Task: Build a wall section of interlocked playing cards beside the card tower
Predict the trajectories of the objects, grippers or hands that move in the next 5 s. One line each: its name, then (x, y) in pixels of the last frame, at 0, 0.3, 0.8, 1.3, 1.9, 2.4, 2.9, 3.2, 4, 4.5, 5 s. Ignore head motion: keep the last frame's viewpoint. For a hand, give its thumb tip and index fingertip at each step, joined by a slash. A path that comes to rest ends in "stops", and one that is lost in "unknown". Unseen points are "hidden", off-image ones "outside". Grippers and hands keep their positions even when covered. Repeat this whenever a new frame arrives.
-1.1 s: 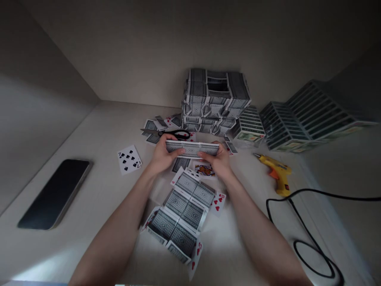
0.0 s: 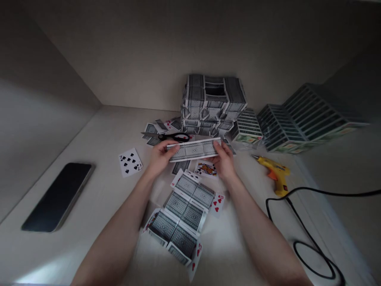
narrow strip of interlocked playing cards: (195, 149) (193, 157) (190, 162) (188, 162) (190, 166) (190, 167) (202, 149) (206, 147) (218, 146) (212, 152) (210, 153)
wide panel of interlocked playing cards: (182, 217) (182, 217) (182, 217) (182, 217) (182, 217) (182, 217) (182, 217) (180, 226) (171, 187) (171, 189) (173, 192)
small folded gray-backed card piece: (154, 141) (154, 141) (155, 142) (158, 145) (158, 145) (160, 148) (157, 145) stops
left hand: (179, 147)/(179, 146) (180, 150)/(180, 151) (161, 145)/(153, 138) (165, 146)/(159, 138) (164, 141)/(164, 139) (170, 143)/(170, 144) (185, 173)/(189, 166) (196, 186)/(199, 186) (166, 151)/(165, 149) (162, 147)/(163, 144) (187, 196)/(191, 179)
right hand: (214, 144)/(212, 143) (209, 149)/(207, 150) (208, 150)/(206, 152) (190, 169)/(193, 156) (190, 168)/(195, 160) (192, 165)/(197, 162) (208, 147)/(210, 154) (212, 146)/(212, 150) (219, 147)/(211, 142) (213, 145)/(202, 145) (206, 150)/(203, 149)

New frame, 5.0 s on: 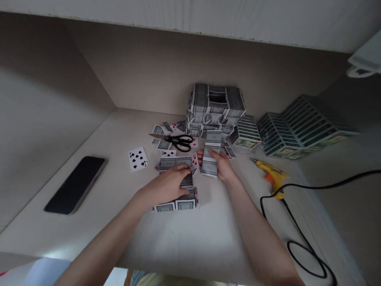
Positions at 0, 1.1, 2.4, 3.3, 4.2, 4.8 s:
narrow strip of interlocked playing cards: (211, 153) hidden (224, 170) (226, 173) (223, 176) (225, 176)
wide panel of interlocked playing cards: (177, 184) (183, 183) (186, 182) stops
left hand: (189, 190)/(193, 175) (206, 187)/(200, 164) (209, 193)/(210, 176) (213, 202)/(219, 191) stops

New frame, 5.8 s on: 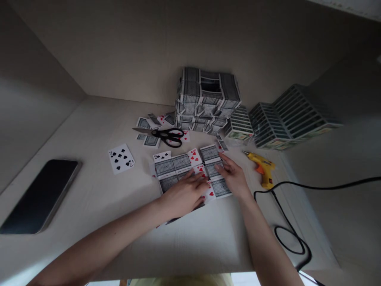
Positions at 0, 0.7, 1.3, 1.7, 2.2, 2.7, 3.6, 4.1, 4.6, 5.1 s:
left hand: (204, 199)/(209, 190) (201, 188)/(208, 178) (201, 189)/(208, 179) (201, 188)/(208, 179) (202, 188)/(207, 180) (201, 188)/(207, 180) (200, 187)/(205, 180) (200, 187)/(204, 181) (199, 184)/(201, 165) (201, 186)/(198, 167)

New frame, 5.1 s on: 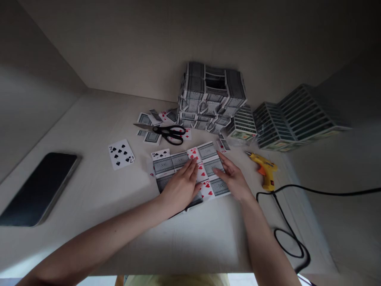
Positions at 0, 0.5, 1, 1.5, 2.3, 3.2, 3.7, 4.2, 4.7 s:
left hand: (202, 185)/(199, 166) (202, 186)/(200, 167) (202, 186)/(201, 167) (201, 188)/(199, 168) (194, 197)/(191, 164) (188, 202)/(190, 164) (187, 203)/(190, 164) (188, 203)/(192, 166) (191, 199)/(194, 167)

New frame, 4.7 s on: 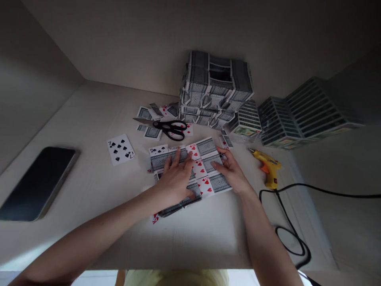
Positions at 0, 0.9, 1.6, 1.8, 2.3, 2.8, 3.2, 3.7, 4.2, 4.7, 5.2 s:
right hand: (213, 163)/(215, 150) (212, 163)/(213, 147) (212, 163)/(213, 146) (212, 163)/(213, 146) (212, 162)/(212, 147) (207, 155)/(208, 146) (203, 152)/(203, 151) (204, 152)/(202, 150) (204, 152)/(203, 151) (204, 152)/(203, 151) (207, 157)/(207, 148)

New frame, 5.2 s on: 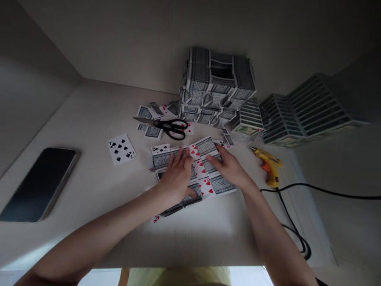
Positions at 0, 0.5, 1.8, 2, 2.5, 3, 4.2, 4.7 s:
narrow strip of interlocked playing cards: (214, 165) (212, 167) (206, 172) (205, 172) (203, 172) (202, 172) (201, 169) (208, 192)
wide panel of interlocked playing cards: (177, 176) (177, 177) (176, 178) (175, 177) (175, 176) (175, 176) (175, 173) (178, 187)
left hand: (193, 194)/(193, 160) (195, 194)/(191, 156) (187, 197)/(190, 166) (187, 196)/(191, 166) (188, 198)/(191, 164) (188, 196)/(191, 165) (193, 189)/(192, 162) (189, 161)/(189, 139)
right hand: (209, 157)/(208, 148) (208, 161)/(214, 142) (204, 165)/(211, 144) (203, 165)/(209, 145) (204, 168)/(211, 148) (201, 168)/(202, 151) (199, 190)/(206, 163) (209, 167)/(205, 164)

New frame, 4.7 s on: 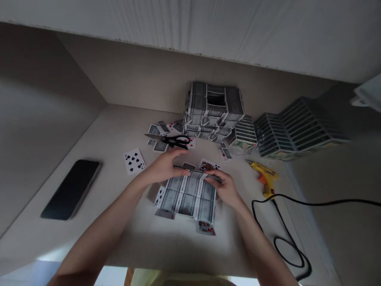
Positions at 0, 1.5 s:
narrow strip of interlocked playing cards: (207, 200) (180, 198)
wide panel of interlocked playing cards: (180, 195) (152, 208)
left hand: (190, 172)/(190, 154) (151, 184)/(151, 179)
right hand: (207, 178)/(204, 175) (185, 181)/(192, 165)

